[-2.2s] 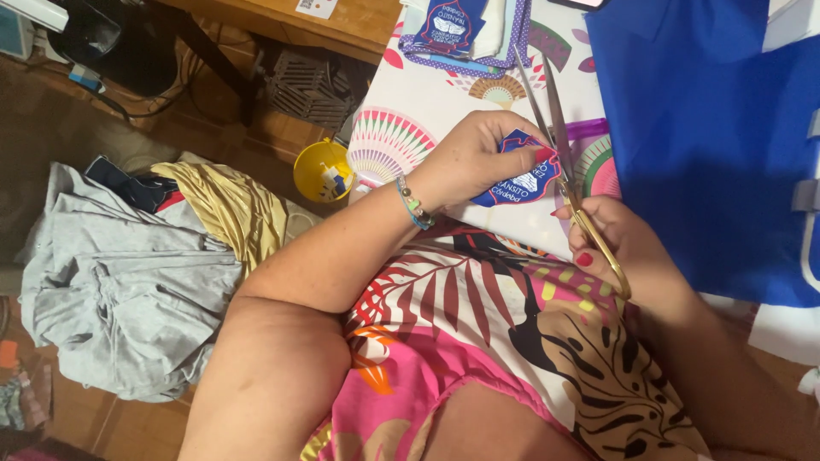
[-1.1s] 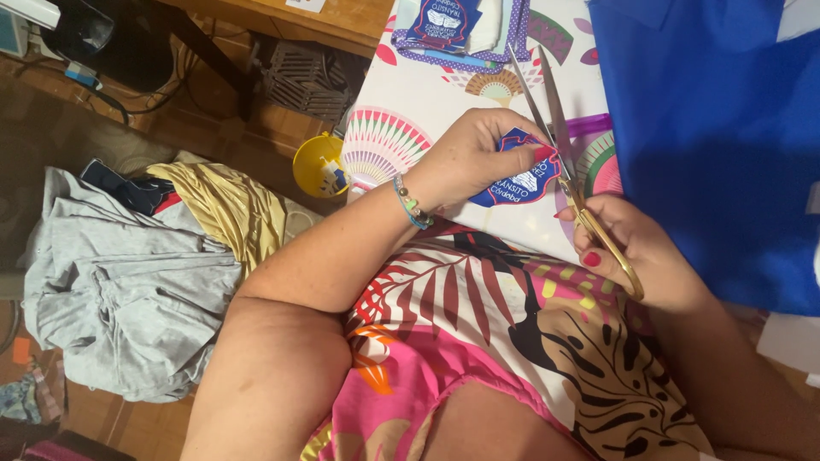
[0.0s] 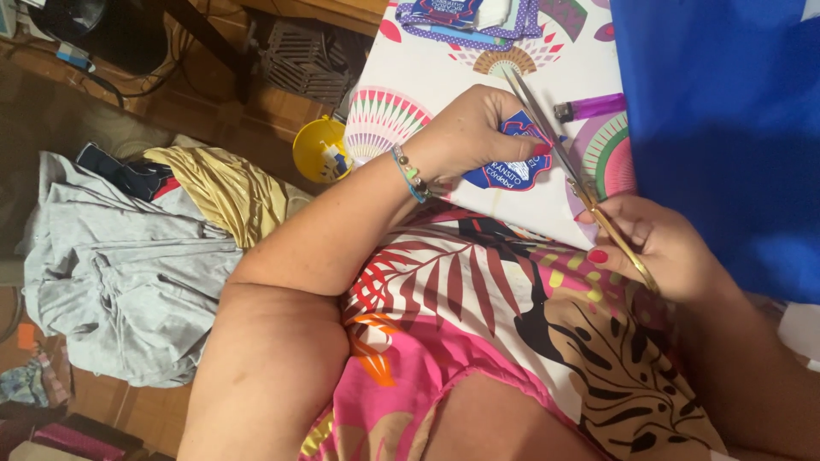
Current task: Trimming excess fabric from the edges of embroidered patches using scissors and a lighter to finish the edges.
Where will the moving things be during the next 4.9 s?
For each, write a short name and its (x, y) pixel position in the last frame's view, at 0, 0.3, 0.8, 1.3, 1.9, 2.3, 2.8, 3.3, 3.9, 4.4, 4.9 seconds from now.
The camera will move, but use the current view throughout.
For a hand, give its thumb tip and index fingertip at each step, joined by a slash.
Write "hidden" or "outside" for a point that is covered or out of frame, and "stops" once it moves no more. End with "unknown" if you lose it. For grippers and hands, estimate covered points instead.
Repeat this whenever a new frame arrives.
gold-handled scissors: (583, 191) (584, 193) (589, 195) (596, 114) (583, 150) (540, 156) (548, 154) (548, 157) (561, 172) (559, 173) (555, 177)
blue embroidered patch: (515, 159) (512, 156) (510, 158) (535, 194) (504, 91) (495, 97) (502, 104) (502, 106) (498, 134) stops
left hand: (549, 148)/(540, 156) (544, 149)/(542, 155) (542, 154)/(539, 158) (555, 204)/(548, 156) (513, 91)/(507, 82) (500, 96)/(490, 90) (506, 102)/(499, 99) (505, 103)/(497, 100) (507, 137)/(505, 122) stops
right hand: (590, 256)/(588, 226) (591, 258)/(586, 230) (600, 255)/(587, 233) (561, 187)/(585, 138) (584, 217)/(563, 177) (548, 237)/(528, 187) (563, 224)/(531, 184) (558, 220)/(537, 191) (559, 241)/(554, 198) (558, 238)/(553, 195) (554, 246)/(556, 202)

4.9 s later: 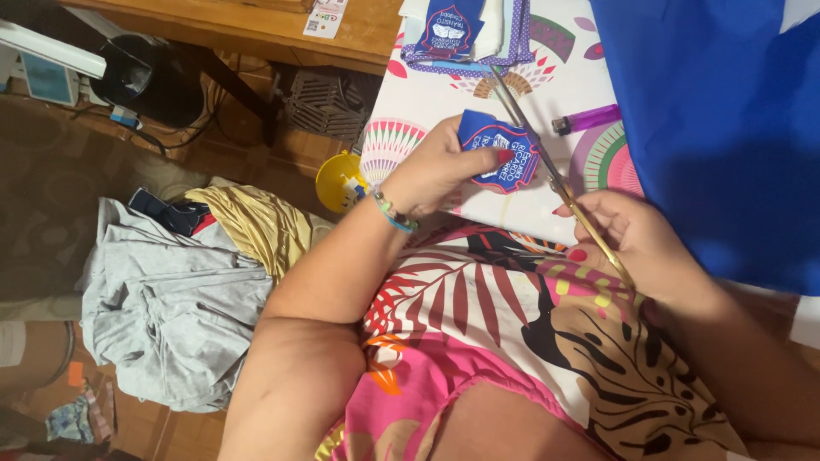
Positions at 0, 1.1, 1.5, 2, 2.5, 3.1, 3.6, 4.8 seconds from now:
gold-handled scissors: (561, 190) (556, 182) (557, 185) (586, 192) (586, 203) (606, 185) (609, 173) (567, 179)
blue embroidered patch: (498, 152) (505, 124) (507, 127) (532, 124) (525, 134) (564, 111) (576, 84) (532, 102)
left hand: (507, 158)/(506, 145) (521, 145)/(519, 133) (522, 146)/(521, 135) (547, 157)/(545, 139) (545, 160)/(548, 157) (575, 149)/(567, 145) (578, 123)/(556, 131) (542, 138)/(540, 134)
right hand: (565, 255)/(565, 213) (566, 243)/(546, 202) (566, 243)/(548, 204) (580, 267)/(577, 219) (581, 264)/(597, 238) (600, 253)/(607, 215) (594, 219)/(580, 201) (587, 240)/(564, 212)

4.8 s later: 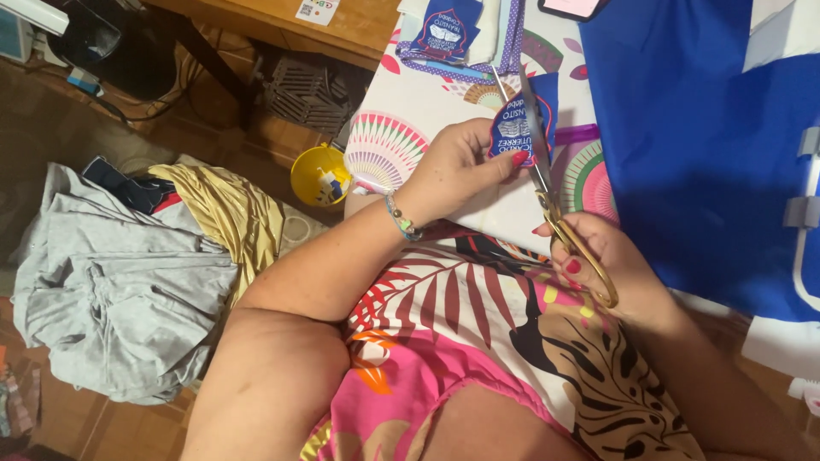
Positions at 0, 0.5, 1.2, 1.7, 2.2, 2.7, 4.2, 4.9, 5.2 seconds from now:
blue embroidered patch: (523, 123) (525, 125) (523, 128) (525, 127) (502, 138) (509, 149) (520, 178) (530, 189) (547, 191)
left hand: (529, 159)/(527, 154) (524, 159)/(521, 152) (529, 164)/(527, 160) (532, 165)/(529, 160) (522, 167)/(518, 159) (514, 157)/(508, 131) (534, 164)/(527, 164) (537, 168)/(535, 169) (542, 169)/(540, 174)

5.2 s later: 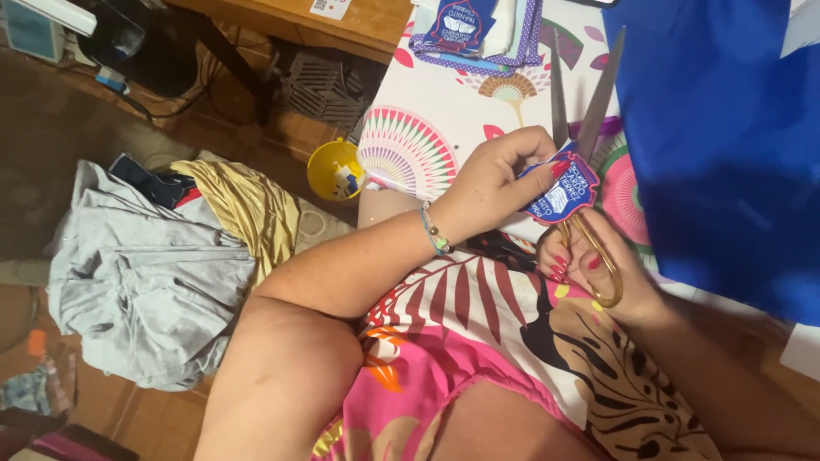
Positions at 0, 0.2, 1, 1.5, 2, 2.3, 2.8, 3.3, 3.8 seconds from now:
blue embroidered patch: (560, 190) (569, 187) (529, 177) (526, 181) (519, 187) (516, 191) (517, 191) (514, 188) (512, 185)
left hand: (555, 167)/(553, 171) (555, 164)/(551, 174) (545, 159)/(548, 151) (539, 160)/(541, 159) (536, 170)/(538, 168) (535, 175)/(539, 175) (535, 177)/(538, 176) (532, 174)/(533, 176) (530, 172)/(528, 169)
right hand: (592, 254)/(562, 231) (595, 251)/(548, 215) (579, 270)/(564, 219) (587, 237)/(568, 226) (569, 304)/(577, 242) (591, 276)/(589, 241) (589, 281)/(589, 236) (592, 274)/(591, 236) (593, 270)/(592, 241)

